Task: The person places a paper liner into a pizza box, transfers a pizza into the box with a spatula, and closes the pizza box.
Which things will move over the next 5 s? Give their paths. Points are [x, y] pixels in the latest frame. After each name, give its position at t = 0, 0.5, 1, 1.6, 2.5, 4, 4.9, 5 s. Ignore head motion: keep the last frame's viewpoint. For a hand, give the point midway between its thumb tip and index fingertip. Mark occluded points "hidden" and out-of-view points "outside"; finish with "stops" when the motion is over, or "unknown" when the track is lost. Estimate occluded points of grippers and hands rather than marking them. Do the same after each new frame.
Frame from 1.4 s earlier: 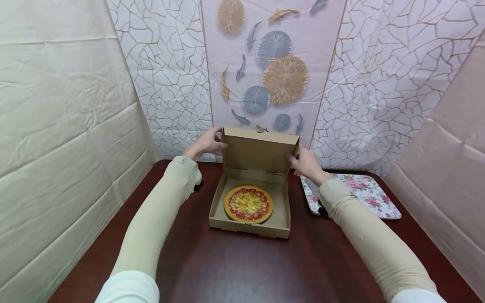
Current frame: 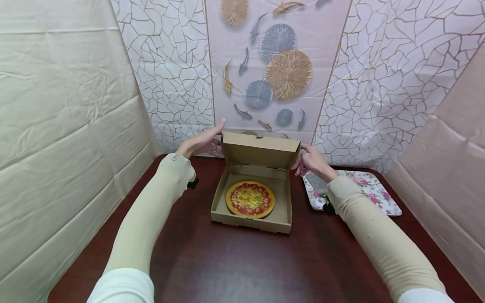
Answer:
cardboard pizza box: [255, 180] [256, 183] [256, 184] [255, 188] [254, 191] [253, 194] stops
left hand: [230, 127] [232, 134] [234, 140] [232, 149] [232, 156] [231, 171] [232, 176] [232, 177]
right hand: [302, 150] [301, 152] [300, 156] [297, 159] [294, 166] [289, 175] stops

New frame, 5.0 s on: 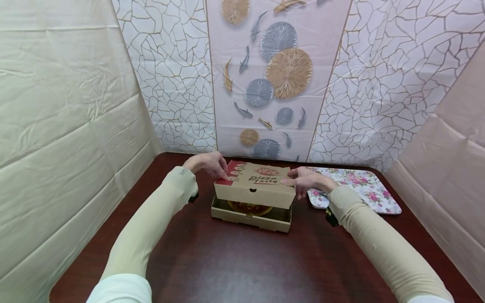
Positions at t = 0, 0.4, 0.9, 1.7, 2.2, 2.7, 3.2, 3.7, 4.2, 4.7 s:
left hand: [232, 175] [232, 177] [232, 179] [232, 181] [237, 186] [237, 189] [238, 192] [238, 195] [238, 196] [238, 201]
right hand: [289, 176] [288, 178] [289, 180] [288, 183] [288, 186] [287, 193] stops

